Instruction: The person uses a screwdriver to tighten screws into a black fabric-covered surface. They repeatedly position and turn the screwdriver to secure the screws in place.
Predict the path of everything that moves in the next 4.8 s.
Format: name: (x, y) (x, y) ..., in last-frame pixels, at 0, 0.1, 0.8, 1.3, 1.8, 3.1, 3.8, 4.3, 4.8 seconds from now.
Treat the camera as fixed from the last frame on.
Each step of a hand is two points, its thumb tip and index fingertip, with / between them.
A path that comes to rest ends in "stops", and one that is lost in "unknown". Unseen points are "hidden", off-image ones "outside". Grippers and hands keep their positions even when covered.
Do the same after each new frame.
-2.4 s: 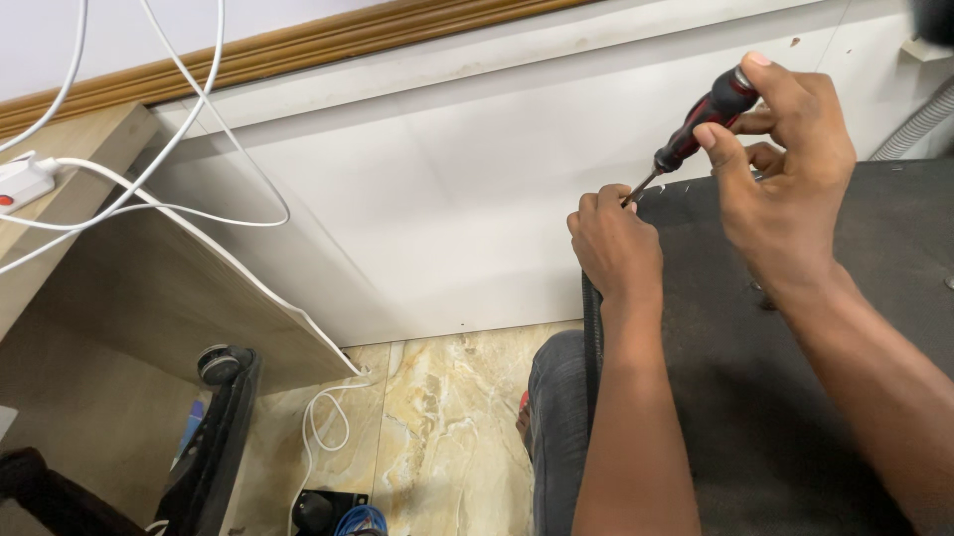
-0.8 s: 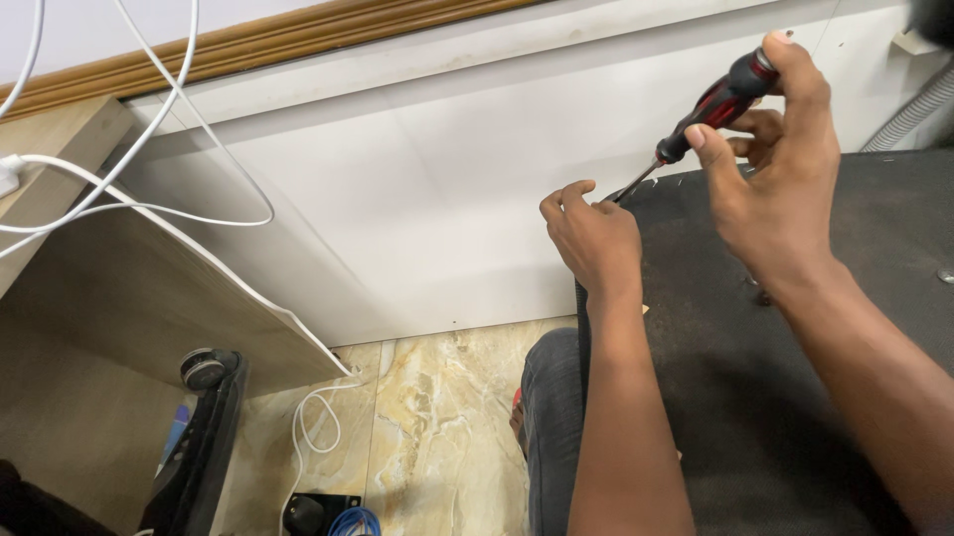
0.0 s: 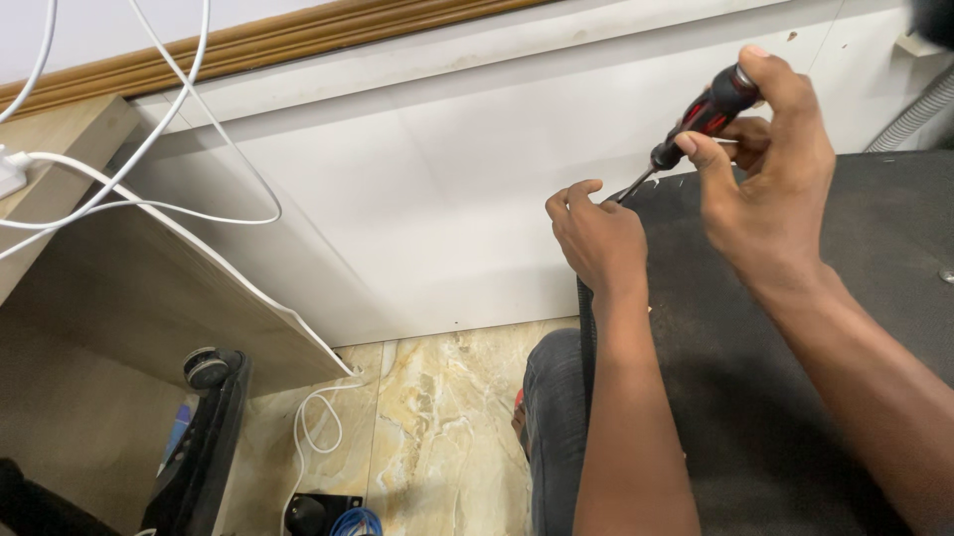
left hand: (602, 211)/(596, 192) (603, 211)/(596, 193) (602, 213)/(597, 196) (618, 217)/(606, 194) (628, 210)/(620, 195) (631, 215)/(622, 194) stops
right hand: (691, 130)/(751, 59) (693, 137)/(760, 52) (688, 138)/(739, 61) (700, 125)/(754, 51) (692, 128)/(754, 67) (696, 138)/(763, 67) (706, 138)/(760, 77) (704, 133)/(762, 83) (715, 130)/(762, 87)

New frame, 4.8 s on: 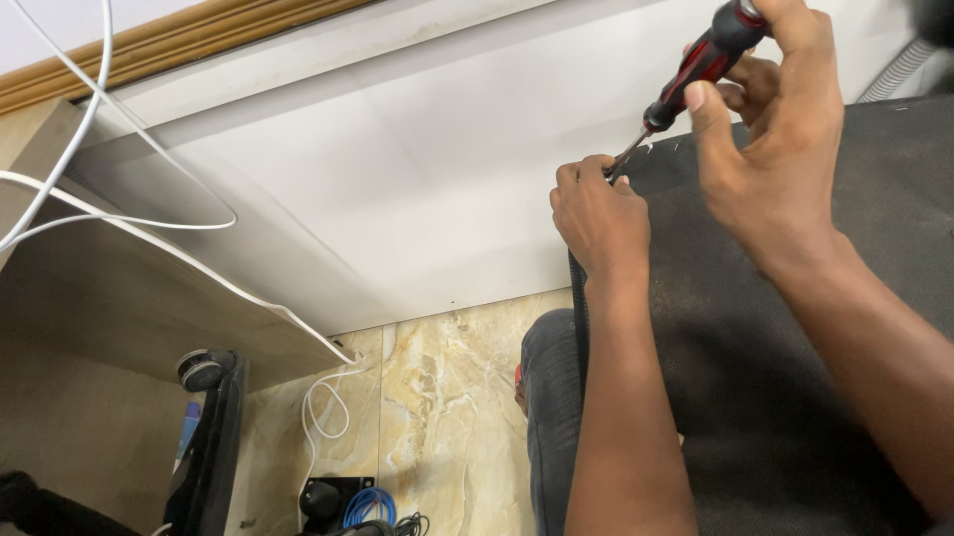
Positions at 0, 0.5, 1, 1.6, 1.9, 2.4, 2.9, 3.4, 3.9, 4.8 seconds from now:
left hand: (623, 184)/(605, 167) (621, 183)/(599, 160) (618, 178)/(600, 158) (618, 181)/(605, 155) (617, 183)/(608, 156) (613, 183)/(598, 157) (593, 193)/(588, 159) (594, 187)/(592, 163) (589, 189)/(591, 164) (574, 194)/(566, 169)
right hand: (697, 87)/(745, 33) (689, 99)/(756, 35) (685, 105)/(740, 32) (683, 89)/(733, 29) (690, 93)/(742, 31) (669, 105)/(736, 30) (677, 101)/(733, 29) (681, 106)/(745, 32) (692, 106)/(766, 4) (686, 88)/(754, 4)

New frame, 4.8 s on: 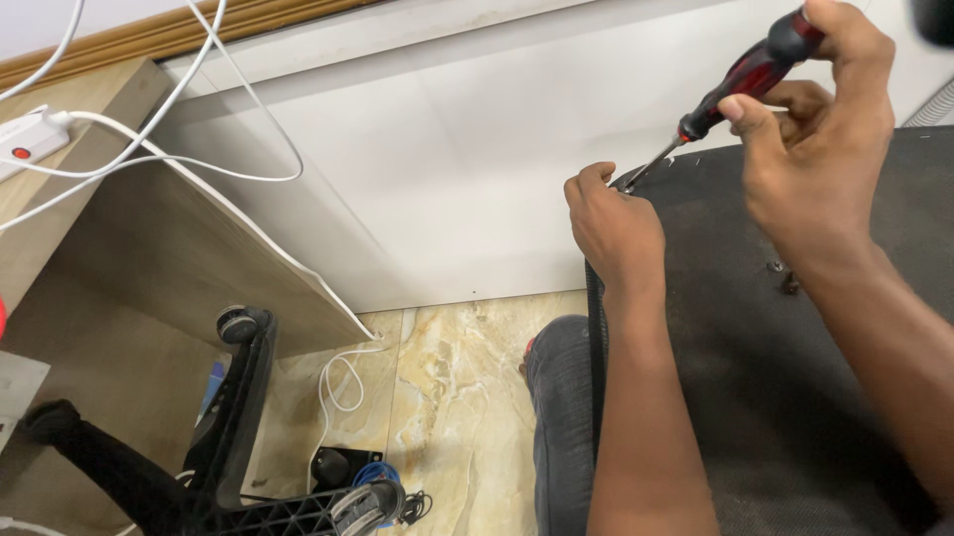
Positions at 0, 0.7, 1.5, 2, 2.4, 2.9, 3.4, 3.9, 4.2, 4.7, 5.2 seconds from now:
red and black screwdriver: (736, 86) (734, 89) (735, 91) (732, 89) (709, 104) (734, 102) (735, 97) (733, 93) (734, 95) (737, 104) (729, 99)
left hand: (609, 197)/(604, 172) (615, 196)/(611, 172) (624, 200)/(620, 177) (633, 203)/(621, 170) (637, 192)/(630, 178) (640, 195)/(628, 182) stops
right hand: (731, 101)/(805, 25) (739, 102)/(811, 35) (736, 115)/(806, 45) (724, 123)/(791, 55) (706, 129)/(768, 53) (728, 120)/(794, 49) (736, 111)/(805, 43) (760, 98)/(799, 42) (767, 93)/(795, 44) (740, 121)/(804, 53) (739, 114)/(790, 51)

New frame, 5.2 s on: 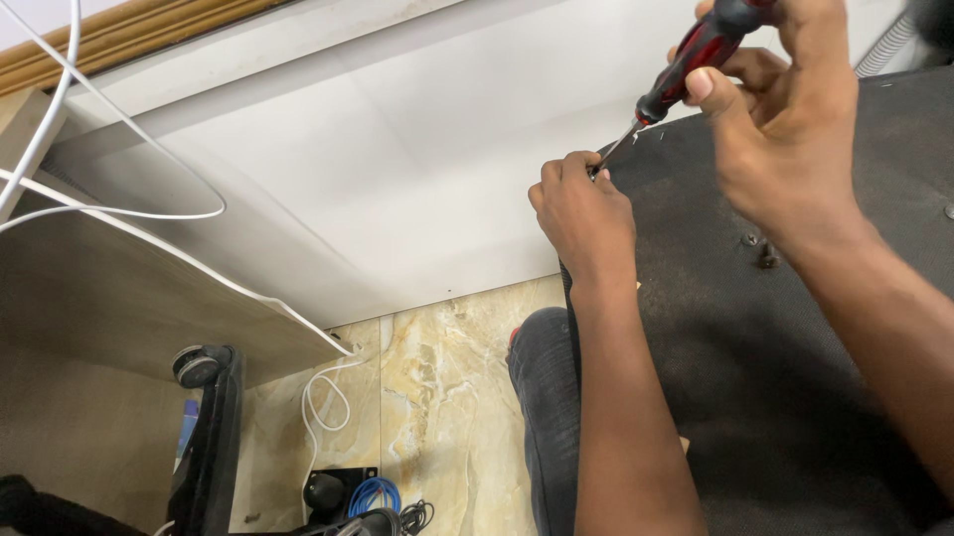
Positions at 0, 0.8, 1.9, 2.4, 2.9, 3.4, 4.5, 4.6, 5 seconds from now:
red and black screwdriver: (686, 65) (681, 66) (685, 54) (700, 56) (700, 55) (700, 68) (701, 48) (703, 48) (671, 57)
left hand: (605, 180)/(592, 164) (603, 173)/(599, 160) (607, 176)/(593, 154) (602, 183)/(592, 154) (609, 186)/(596, 148) (595, 171)/(592, 150) (613, 172)/(606, 147) (616, 174)/(610, 144) (663, 132)/(641, 88)
right hand: (697, 81)/(746, 5) (688, 80)/(749, 9) (695, 74)/(750, 1) (704, 70)/outside (702, 82)/outside (697, 88)/outside (690, 71)/outside (693, 73)/outside (687, 85)/(725, 14)

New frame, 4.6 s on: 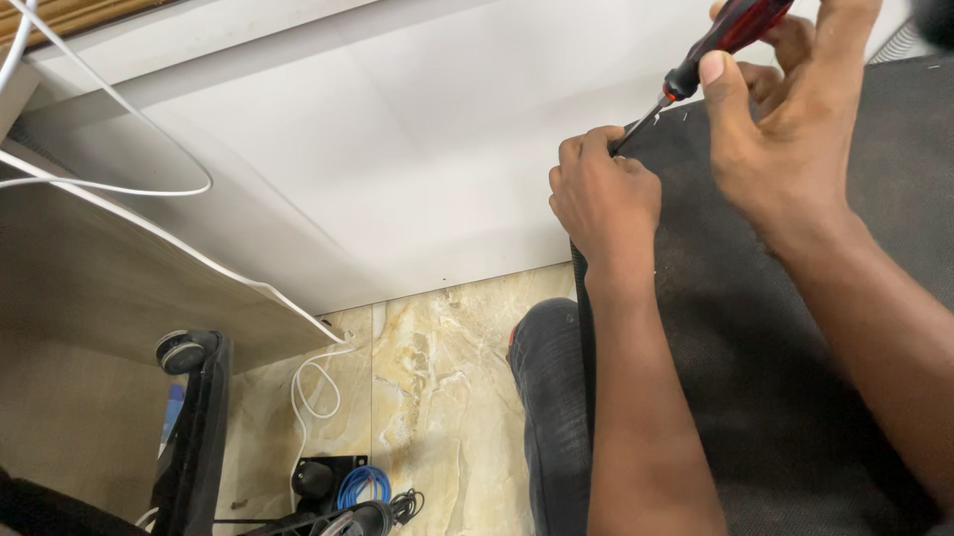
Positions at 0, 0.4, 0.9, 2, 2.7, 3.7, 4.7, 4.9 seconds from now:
red and black screwdriver: (720, 37) (686, 46) (696, 65) (687, 56) (686, 88) (709, 73) (711, 89) (708, 85)
left hand: (620, 168)/(614, 137) (671, 125)/(651, 79) (679, 122)/(644, 90) (670, 102)/(651, 75) (615, 169)/(600, 150) (606, 179)/(587, 160) stops
right hand: (707, 64)/outside (701, 77)/(746, 2) (692, 82)/(752, 10) (679, 96)/outside (689, 109)/(775, 29) (696, 91)/(791, 1) (701, 104)/(802, 18) (705, 112)/(800, 23)

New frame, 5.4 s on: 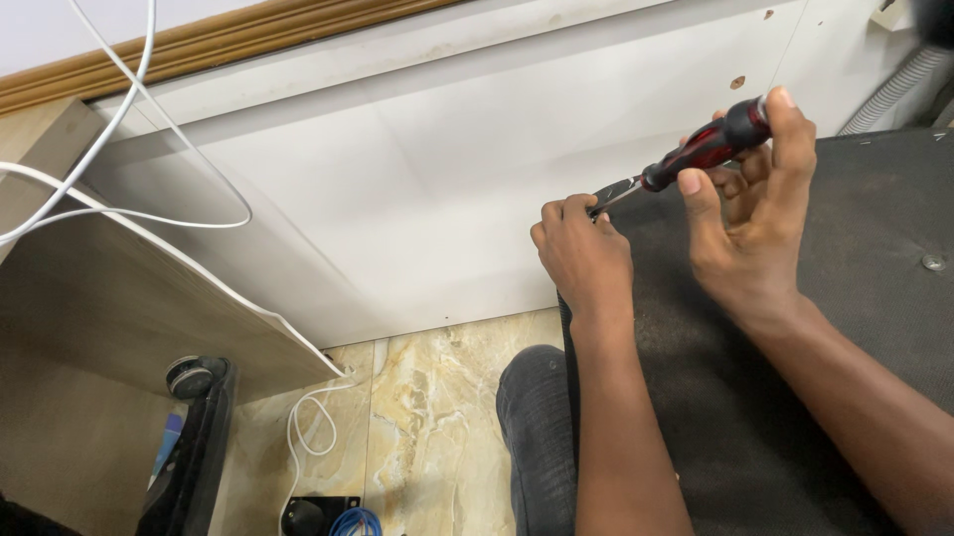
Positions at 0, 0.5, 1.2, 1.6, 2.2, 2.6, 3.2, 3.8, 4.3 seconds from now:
red and black screwdriver: (693, 152) (702, 157) (701, 151) (696, 156) (701, 154) (703, 154) (709, 147) (697, 162) (731, 145)
left hand: (604, 222)/(590, 206) (605, 221)/(593, 208) (610, 225)/(593, 205) (604, 223)/(594, 203) (577, 229)/(589, 187) (560, 236)/(572, 215) (576, 227)/(585, 210) (587, 230)/(598, 213) (606, 218)/(609, 210)
right hand: (691, 176)/(772, 108) (695, 177)/(781, 109) (703, 174)/(779, 114) (688, 180)/(771, 121) (699, 176)/(776, 116) (698, 173)/(787, 111) (708, 169)/(790, 104) (689, 176)/(762, 117) (724, 157)/(816, 98)

